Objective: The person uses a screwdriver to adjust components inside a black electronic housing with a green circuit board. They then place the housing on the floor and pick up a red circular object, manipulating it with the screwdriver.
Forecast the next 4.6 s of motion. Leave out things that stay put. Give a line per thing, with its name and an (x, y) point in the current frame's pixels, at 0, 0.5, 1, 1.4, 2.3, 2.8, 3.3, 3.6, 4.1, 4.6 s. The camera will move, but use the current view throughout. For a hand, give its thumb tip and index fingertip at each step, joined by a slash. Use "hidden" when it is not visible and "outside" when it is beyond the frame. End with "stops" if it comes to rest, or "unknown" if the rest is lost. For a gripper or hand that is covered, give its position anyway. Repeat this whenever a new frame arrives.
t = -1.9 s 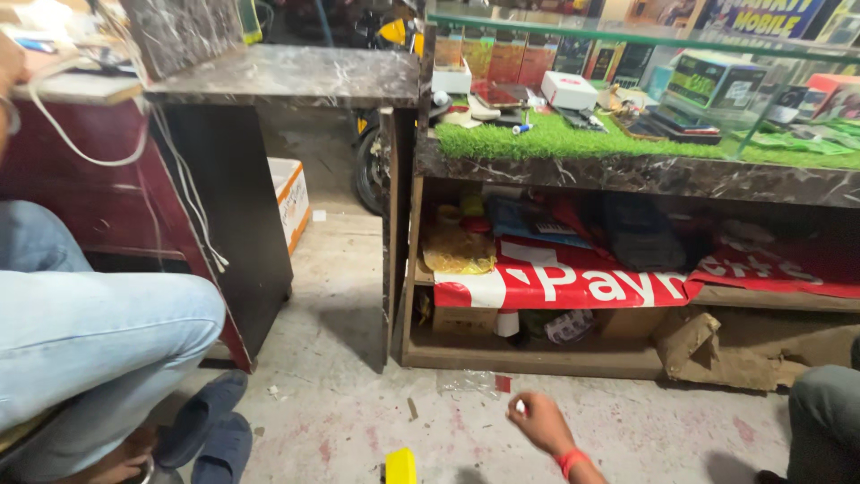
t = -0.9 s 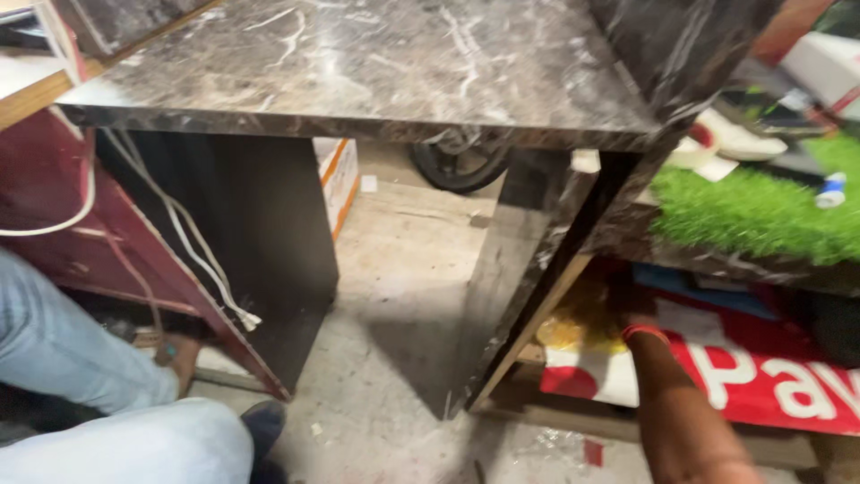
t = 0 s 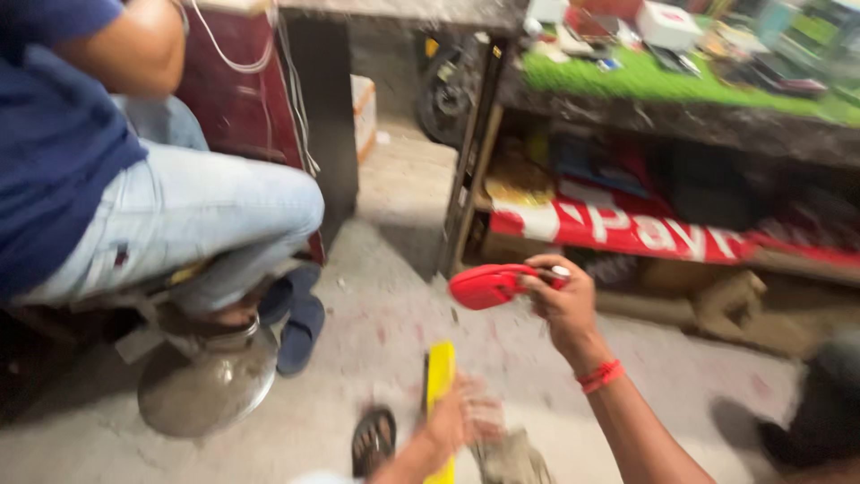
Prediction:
red oval speaker with loop handle: (486, 286) outside outside outside outside outside outside outside outside outside
small red screwdriver with white cap: (556, 277) outside outside outside outside outside outside outside outside outside
left hand: (445, 363)/(493, 377) outside outside outside outside outside outside outside outside outside
right hand: (528, 285)/(532, 270) outside outside outside outside outside outside outside outside outside

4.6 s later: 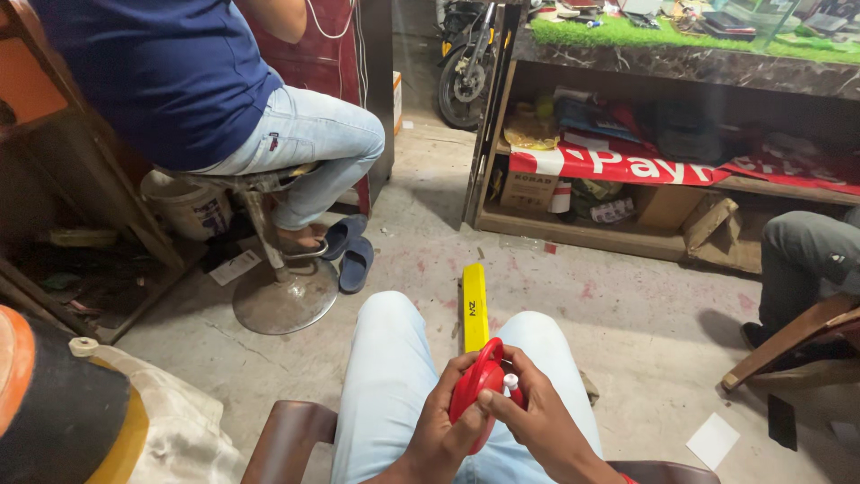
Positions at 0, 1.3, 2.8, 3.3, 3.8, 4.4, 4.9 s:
red oval speaker with loop handle: (476, 394) (476, 385) (472, 385) (465, 378) (467, 385) (467, 388) (477, 397)
small red screwdriver with white cap: (512, 390) (512, 398) (526, 388) (494, 378) (494, 396) (497, 399) (510, 405)
left hand: (482, 406)/(487, 357) (488, 419)/(469, 338) (467, 397)/(456, 343) (457, 382)/(454, 337) (473, 395)/(468, 347) (475, 403)/(467, 349) (487, 418)/(483, 351)
right hand: (483, 393)/(483, 355) (484, 419)/(484, 333) (487, 396)/(490, 361) (476, 382)/(469, 343) (460, 415)/(469, 353) (464, 431)/(465, 350) (480, 435)/(475, 358)

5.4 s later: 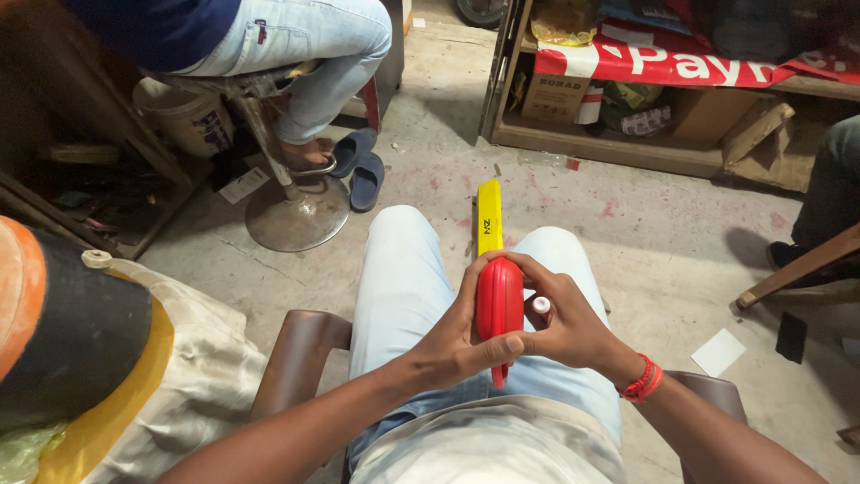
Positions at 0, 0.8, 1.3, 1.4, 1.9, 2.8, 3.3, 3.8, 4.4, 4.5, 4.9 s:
red oval speaker with loop handle: (500, 305) (478, 311) (498, 279) (491, 290) (482, 297) (476, 292) (464, 284) (481, 286) (475, 285) stops
small red screwdriver with white cap: (540, 312) (525, 311) (534, 295) (525, 305) (514, 312) (520, 305) (524, 301) (520, 312) (516, 319) (514, 320) (509, 312)
left hand: (518, 343)/(506, 252) (442, 254)/(509, 309) (478, 300)/(492, 256) (491, 311)/(485, 252) (484, 326)/(466, 243) (497, 292)/(483, 252) (452, 257)/(475, 260) (487, 300)/(470, 239) (477, 284)/(476, 251) (476, 286)/(477, 251) (442, 252)/(485, 255)
right hand: (502, 341)/(490, 257) (490, 362)/(486, 258) (489, 311)/(496, 266) (491, 307)/(485, 279) (498, 310)/(477, 291) (494, 301)/(478, 300) (476, 332)/(498, 250) (483, 341)/(483, 252) (478, 328)/(479, 252) stops

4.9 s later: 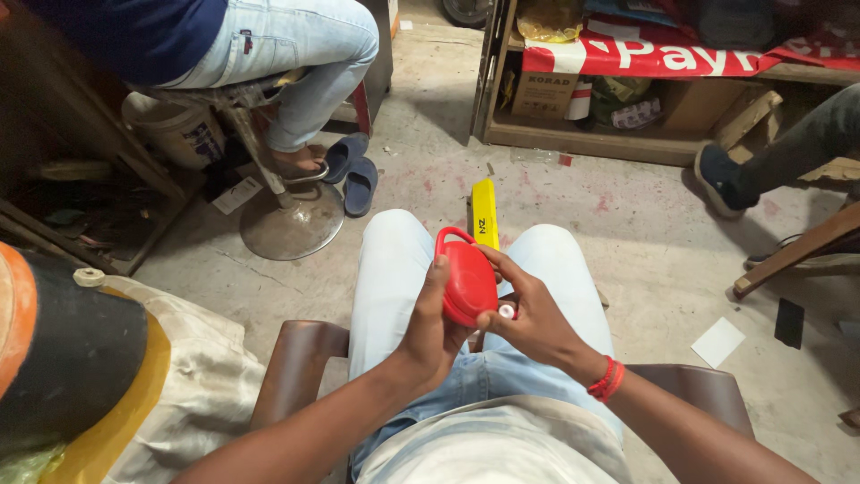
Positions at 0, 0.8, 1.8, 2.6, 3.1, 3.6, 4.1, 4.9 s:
red oval speaker with loop handle: (468, 281) (461, 285) (478, 294) (470, 271) (477, 282) (472, 288) (488, 295) (485, 290)
small red screwdriver with white cap: (507, 312) (567, 340) (547, 284) (540, 310) (536, 325) (534, 332) (540, 313) (549, 286)
left hand: (437, 256)/(480, 256) (430, 254)/(471, 249) (474, 290)/(480, 251) (461, 272)/(445, 253) (501, 310)/(451, 246) (513, 330)/(456, 241) (499, 331)/(462, 233) (460, 287)/(477, 255)
right hand: (474, 325)/(477, 248) (533, 300)/(527, 294) (504, 290)/(508, 244) (507, 279)/(500, 276) (510, 283)/(484, 292) (511, 291)/(474, 284) (524, 275)/(500, 294) (508, 289)/(512, 264)

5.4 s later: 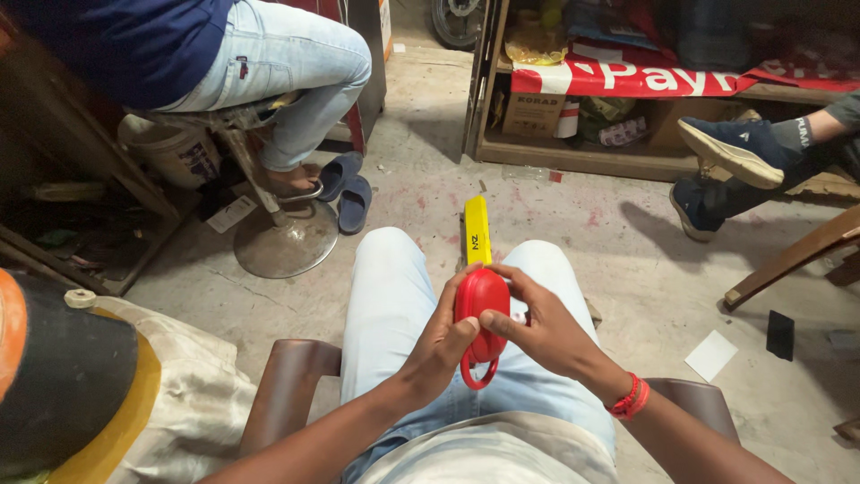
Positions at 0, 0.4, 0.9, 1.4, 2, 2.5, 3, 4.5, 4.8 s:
red oval speaker with loop handle: (481, 312) (479, 318) (470, 309) (468, 300) (471, 307) (466, 323) (462, 321) (466, 339) (466, 342)
small red screwdriver with white cap: (521, 317) hidden hidden hidden hidden (506, 342) (510, 344) (518, 330) (518, 326)
left hand: (472, 322)/(479, 270) (474, 333)/(476, 269) (473, 330)/(469, 268) (474, 324)/(469, 265) (477, 326)/(472, 264) (436, 293)/(473, 270) (435, 289)/(470, 270) (455, 319)/(490, 301) (464, 323)/(489, 308)
right hand: (484, 315)/(482, 275) (478, 312)/(475, 289) (471, 309)/(467, 286) (474, 304)/(467, 283) (477, 305)/(469, 276) (456, 398)/(475, 271) (460, 375)/(475, 274) (478, 340)/(464, 309) (495, 305)/(462, 302)

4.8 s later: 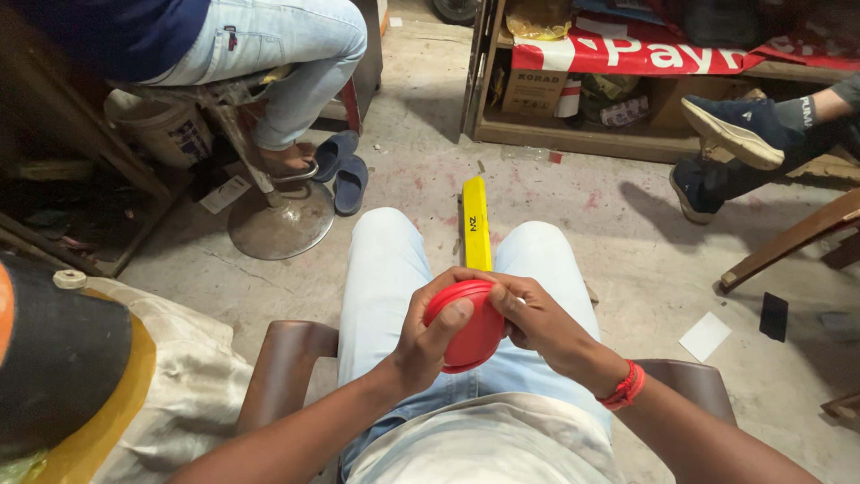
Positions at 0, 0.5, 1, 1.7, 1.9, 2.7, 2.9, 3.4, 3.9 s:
red oval speaker with loop handle: (465, 323) (463, 322) (463, 322) (450, 308) (446, 305) (447, 299) stops
small red screwdriver with white cap: (517, 307) (522, 308) (523, 307) (530, 295) (546, 291) (492, 316) stops
left hand: (463, 304)/(488, 288) (470, 306)/(491, 287) (472, 316)/(492, 290) (404, 259)/(474, 267) (393, 254)/(473, 268) (407, 271)/(448, 256) (409, 275)/(445, 258) (416, 277)/(441, 258) (427, 283)/(443, 265)
right hand: (494, 285)/(460, 282) (490, 294)/(459, 282) (492, 303)/(463, 284) (478, 317)/(469, 261) (486, 303)/(485, 266) (433, 357)/(462, 272) (433, 353)/(459, 275) (438, 346)/(450, 271) (439, 346)/(453, 278)

